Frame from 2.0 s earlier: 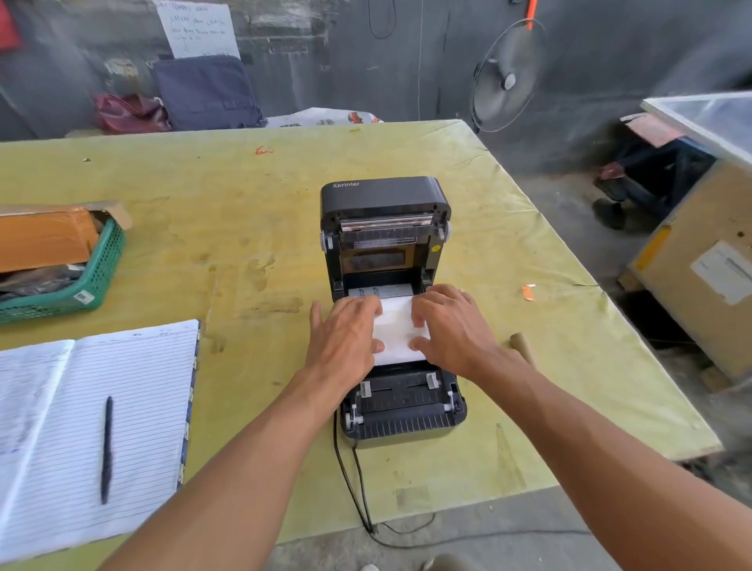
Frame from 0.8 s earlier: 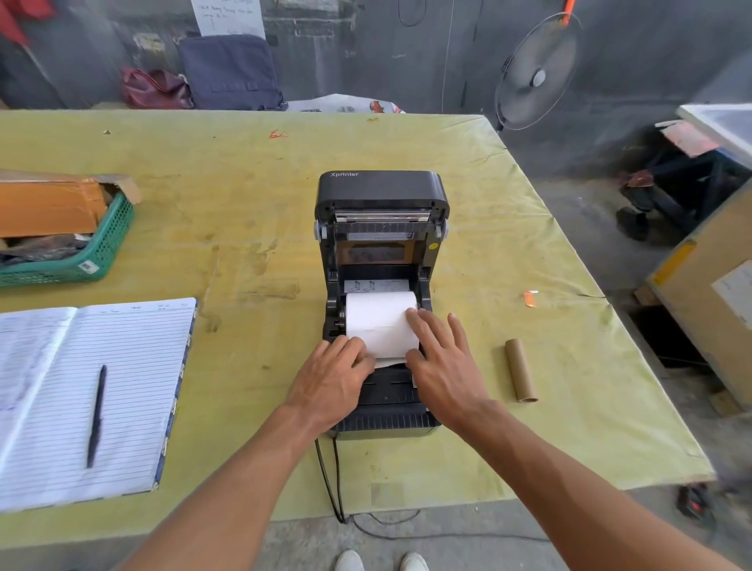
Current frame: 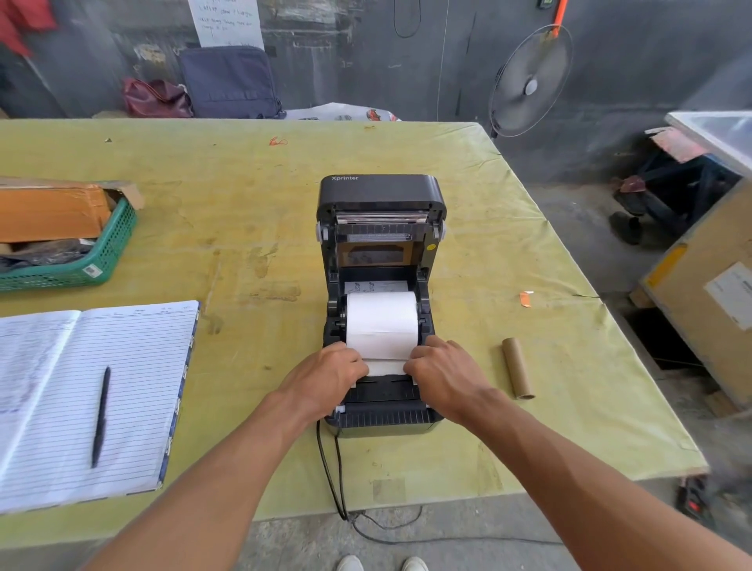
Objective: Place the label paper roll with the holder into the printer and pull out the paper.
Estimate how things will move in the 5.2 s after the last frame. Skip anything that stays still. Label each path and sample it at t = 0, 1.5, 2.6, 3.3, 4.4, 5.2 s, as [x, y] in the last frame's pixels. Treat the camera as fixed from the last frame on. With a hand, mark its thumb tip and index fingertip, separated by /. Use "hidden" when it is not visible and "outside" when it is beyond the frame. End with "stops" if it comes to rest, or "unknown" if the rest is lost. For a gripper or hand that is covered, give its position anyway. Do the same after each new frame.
left hand: [334, 372]/[358, 374] [357, 377]/[359, 391] [368, 367]/[369, 380] [359, 386]/[367, 394] [355, 454]/[379, 420] [345, 456]/[375, 413]
right hand: [424, 369]/[413, 373] [414, 374]/[409, 374] [411, 370]/[407, 373] [410, 384]/[401, 373] [419, 441]/[399, 397] [414, 475]/[402, 424]

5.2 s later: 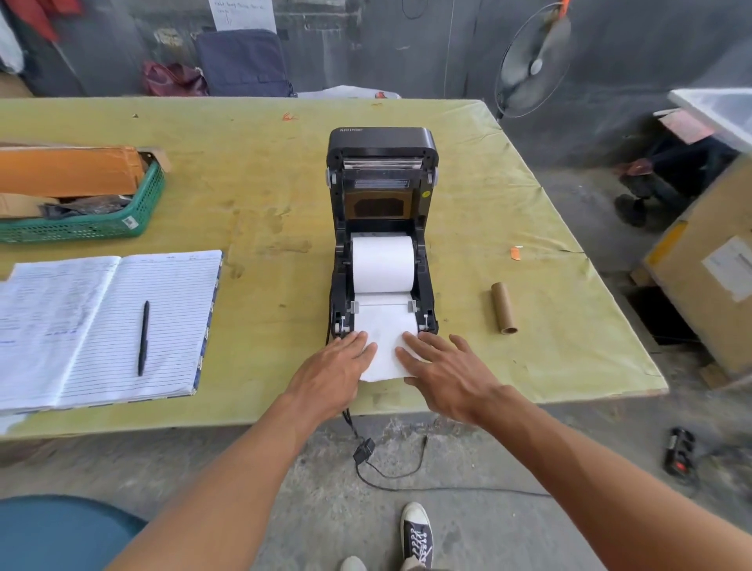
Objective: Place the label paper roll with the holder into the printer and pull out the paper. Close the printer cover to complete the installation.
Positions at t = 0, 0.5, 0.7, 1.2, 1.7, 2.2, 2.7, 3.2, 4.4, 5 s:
black label printer cover: [382, 175] [382, 175] [382, 175] [382, 175] [382, 175] [381, 180] [381, 174] [385, 187] [385, 274] [383, 271]
left hand: [349, 365]/[375, 332] [358, 336]/[341, 356] [355, 340]/[362, 340] [351, 335]/[360, 337] [330, 261]/[341, 269] [323, 137]/[311, 160] [338, 132]/[339, 165] [341, 170]/[339, 206] [337, 306]/[337, 337] [345, 309]/[331, 323]
right hand: [406, 376]/[398, 341] [419, 337]/[416, 344] [414, 335]/[415, 340] [409, 334]/[413, 334] [432, 292]/[430, 302] [421, 145]/[441, 153] [413, 131]/[423, 160] [418, 171]/[427, 195] [434, 307]/[432, 329] [429, 307]/[437, 328]

